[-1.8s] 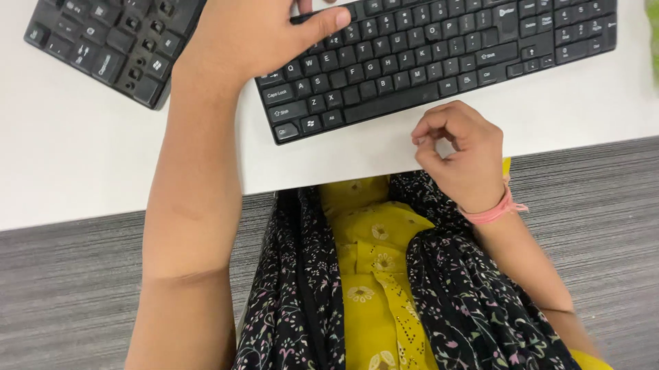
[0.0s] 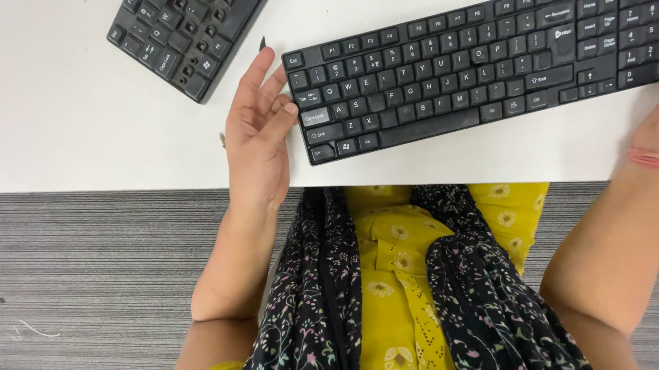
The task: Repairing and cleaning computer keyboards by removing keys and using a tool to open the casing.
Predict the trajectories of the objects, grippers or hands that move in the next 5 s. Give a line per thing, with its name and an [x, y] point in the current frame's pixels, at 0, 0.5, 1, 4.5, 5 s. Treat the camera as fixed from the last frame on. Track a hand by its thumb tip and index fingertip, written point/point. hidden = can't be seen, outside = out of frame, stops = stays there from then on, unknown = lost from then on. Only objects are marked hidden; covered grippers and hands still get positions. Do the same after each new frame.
black keyboard with all its keys: [479, 70] [473, 68] [492, 77] hidden hidden
left hand: [294, 107]/[269, 51] [309, 103]/[291, 47] [317, 105]/[310, 49] unknown

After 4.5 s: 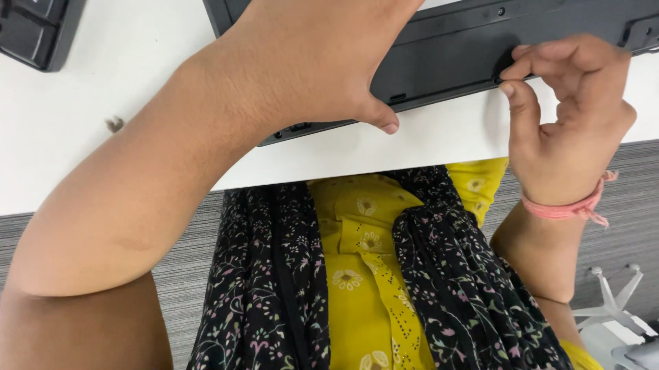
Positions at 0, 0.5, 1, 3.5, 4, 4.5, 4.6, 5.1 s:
black keyboard with all its keys: hidden hidden [459, 43] [449, 20] [459, 10] [452, 3] [449, 3] outside
thin metal screwdriver: hidden hidden hidden hidden hidden [603, 58] [593, 56] [586, 48]
tiny dark screw: [499, 81] hidden hidden hidden [480, 71] hidden hidden hidden
right hand: [517, 90]/[544, 72] [506, 85]/[532, 71] [504, 86]/[515, 83] unknown

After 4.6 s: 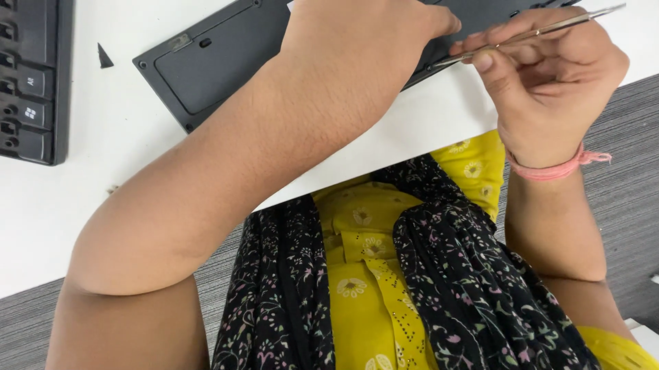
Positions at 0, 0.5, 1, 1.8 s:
thin metal screwdriver: [527, 36] [520, 29] [514, 32] [508, 43]
left hand: [408, 40]/[444, 18] [416, 44]/[440, 25] [415, 39]/[439, 27] [419, 30]/[447, 12]
right hand: [484, 55]/[498, 42] [493, 50]/[501, 38] [481, 48]/[490, 28] [448, 49]/[471, 40]

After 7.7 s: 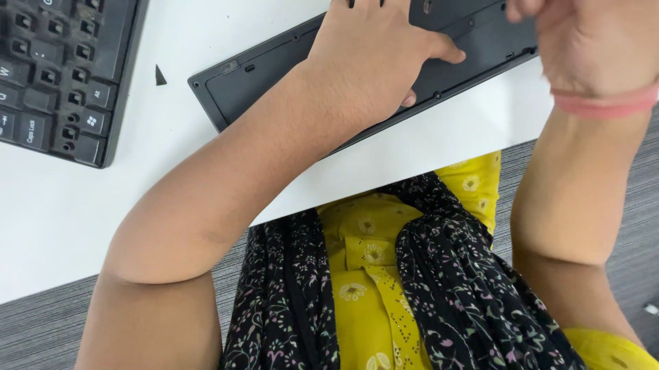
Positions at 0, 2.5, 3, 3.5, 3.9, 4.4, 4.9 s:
black keyboard with all its keys: [396, 57] [371, 54] [382, 53] [383, 65] [382, 59] [382, 54] [385, 42]
thin metal screwdriver: hidden hidden [484, 83] [485, 78] [489, 74] [490, 65] [499, 48]
left hand: [408, 94]/[452, 51] [399, 52]/[428, 34] [411, 62]/[440, 37] [428, 90]/[441, 71] [451, 90]/[443, 65] [444, 80]/[437, 67] [461, 72]/[459, 56]

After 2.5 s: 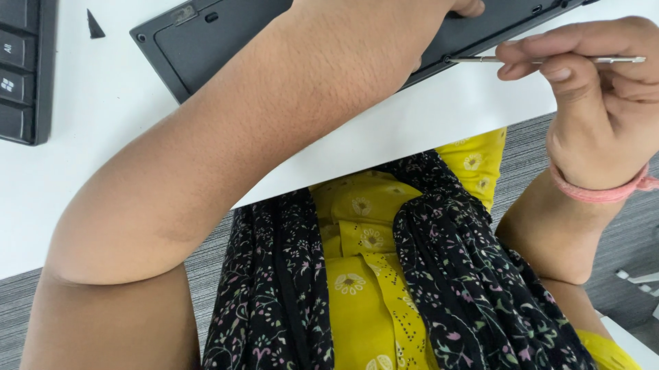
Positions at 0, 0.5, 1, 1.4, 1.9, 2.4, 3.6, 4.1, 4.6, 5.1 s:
black keyboard with all its keys: [386, 15] [402, 15] [398, 31] [396, 23] [395, 16] [402, 0] outside outside [409, 2] [406, 31]
thin metal screwdriver: hidden [529, 65] [530, 58] [530, 52] [525, 41] [524, 19] outside [530, 7] [537, 29] [510, 70]
left hand: [423, 15]/outside [437, 30]/outside [449, 67]/[469, 45] [475, 68]/[471, 37] [466, 56]/[460, 38] [492, 47]/[488, 26] [494, 23]/[484, 23] [476, 45]/[465, 22] [482, 51]/[485, 29] [467, 75]/[471, 66]

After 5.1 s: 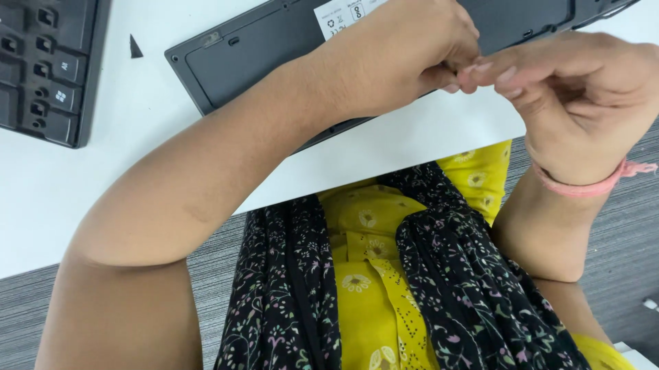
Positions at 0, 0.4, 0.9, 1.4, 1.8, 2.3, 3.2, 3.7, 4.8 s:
black keyboard with all its keys: [407, 46] [416, 55] [419, 47] [421, 42] [416, 39] [424, 40] [408, 22] hidden [392, 46]
thin metal screwdriver: [499, 80] [508, 89] [505, 74] [514, 68] [501, 54] [517, 60] [511, 40] [495, 50] [528, 83]
left hand: [463, 85]/[466, 77] [460, 102]/[470, 83] [466, 92]/[469, 83] [448, 65]/[479, 56] [470, 82]/[479, 67] [473, 77]/[477, 86] [464, 66]/[472, 47] unknown
right hand: [506, 75]/[514, 77] [490, 86]/[519, 81] [487, 61]/[511, 52] [487, 71]/[524, 58] [499, 64]/[535, 58] [516, 72]/[528, 65] [484, 52]/[500, 38] [485, 54]/[510, 41] [546, 68]/[565, 78]

